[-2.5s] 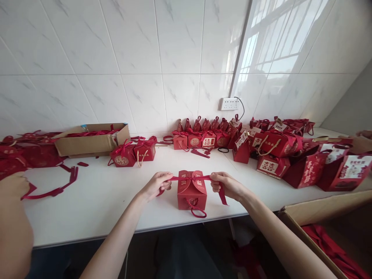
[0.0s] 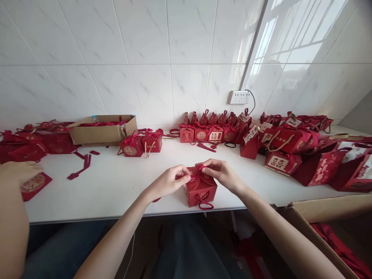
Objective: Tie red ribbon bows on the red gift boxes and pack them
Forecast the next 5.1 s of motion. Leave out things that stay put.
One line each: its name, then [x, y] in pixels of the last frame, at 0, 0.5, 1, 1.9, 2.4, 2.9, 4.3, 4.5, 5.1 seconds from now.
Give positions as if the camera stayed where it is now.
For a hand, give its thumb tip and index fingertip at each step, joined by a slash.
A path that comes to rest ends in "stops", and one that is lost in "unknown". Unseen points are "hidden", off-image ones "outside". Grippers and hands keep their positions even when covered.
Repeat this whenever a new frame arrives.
left hand: [192, 177]/[190, 178] [190, 179]/[190, 182] [186, 175]/[189, 178] [198, 165]/[196, 169] [195, 167]/[195, 169] [201, 172]/[200, 176] [193, 169]/[189, 176] [193, 173]/[190, 179] [193, 182]/[191, 187]
right hand: [201, 168]/[200, 170] [199, 168]/[197, 167] [198, 168]/[196, 169] [197, 170]/[196, 172] [199, 170]/[206, 168] [201, 169]/[204, 170] [211, 175]/[207, 177] [214, 175]/[209, 176] [204, 176]/[211, 185]

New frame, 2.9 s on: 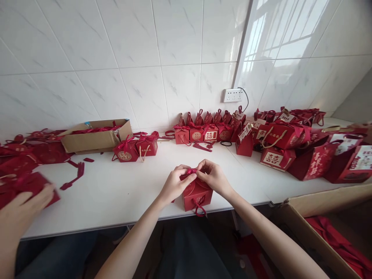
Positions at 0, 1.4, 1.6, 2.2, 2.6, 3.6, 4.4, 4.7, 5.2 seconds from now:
red satin ribbon: [192, 171] [194, 176] [195, 177] [195, 178] [195, 177] [195, 179] [199, 176] [198, 176] [194, 177]
left hand: [195, 174]/[195, 178] [187, 172]/[184, 179] [187, 176]/[184, 183] [188, 185]/[186, 191] [185, 183]/[181, 188] [182, 178]/[176, 187] [190, 176]/[192, 178] [190, 178]/[197, 173] [179, 173]/[182, 167]
right hand: [195, 172]/[199, 172] [205, 177]/[201, 180] [208, 177]/[204, 179] [198, 179]/[207, 187] [202, 177]/[207, 184] [205, 177]/[206, 184] [203, 167]/[205, 174] [193, 162]/[198, 168] [209, 162]/[214, 179]

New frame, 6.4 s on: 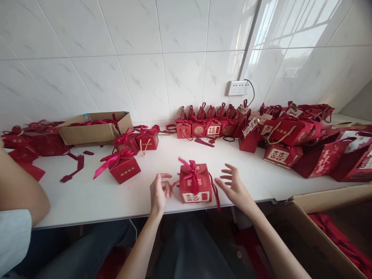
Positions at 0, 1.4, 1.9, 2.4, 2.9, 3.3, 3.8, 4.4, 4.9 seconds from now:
red satin ribbon: [192, 172] [204, 174] [203, 175] [205, 176] [205, 176] [204, 177] [204, 177] [202, 174] [200, 174]
left hand: [159, 173]/[168, 177] [197, 172]/[198, 174] [197, 174]/[197, 176] [198, 174]/[197, 177] [198, 174]/[197, 177] [198, 174]/[197, 176] [198, 174]/[196, 177] [192, 168]/[188, 179] [189, 175]/[188, 183]
right hand: [216, 180]/[224, 166] [211, 194]/[203, 193] [218, 191]/[210, 191] [222, 193]/[214, 197] [231, 173]/[224, 180] [215, 177]/[221, 189] [228, 180]/[238, 192] [201, 161]/[204, 167] [203, 160]/[207, 169]

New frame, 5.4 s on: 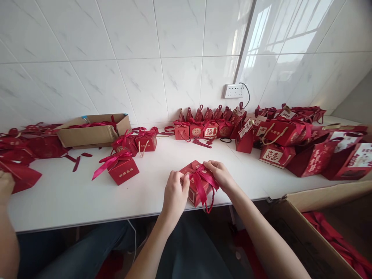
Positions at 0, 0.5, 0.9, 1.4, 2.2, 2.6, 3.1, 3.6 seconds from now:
left hand: [185, 175]/[184, 183] [188, 176]/[187, 179] [191, 171]/[190, 173] [185, 169]/[184, 173] [197, 184]/[185, 161] [196, 196]/[181, 163] [188, 171]/[185, 178] [203, 187]/[207, 183]
right hand: [203, 160]/[206, 169] [204, 196]/[194, 189] [198, 193]/[192, 188] [207, 198]/[201, 199] [208, 200]/[210, 163] [206, 197]/[208, 159] [206, 200]/[209, 161] [207, 200]/[210, 162]

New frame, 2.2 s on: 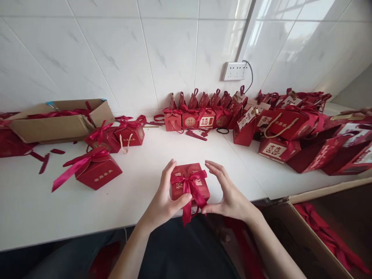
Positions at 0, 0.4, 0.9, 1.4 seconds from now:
red satin ribbon: [188, 182] [191, 182] [191, 183] [197, 180]
left hand: [188, 193]/[175, 162] [187, 206]/[170, 165] [177, 177]/[174, 185] [195, 197]/[201, 194]
right hand: [201, 212]/[205, 167] [199, 207]/[202, 159] [199, 210]/[204, 162] [200, 210]/[205, 163]

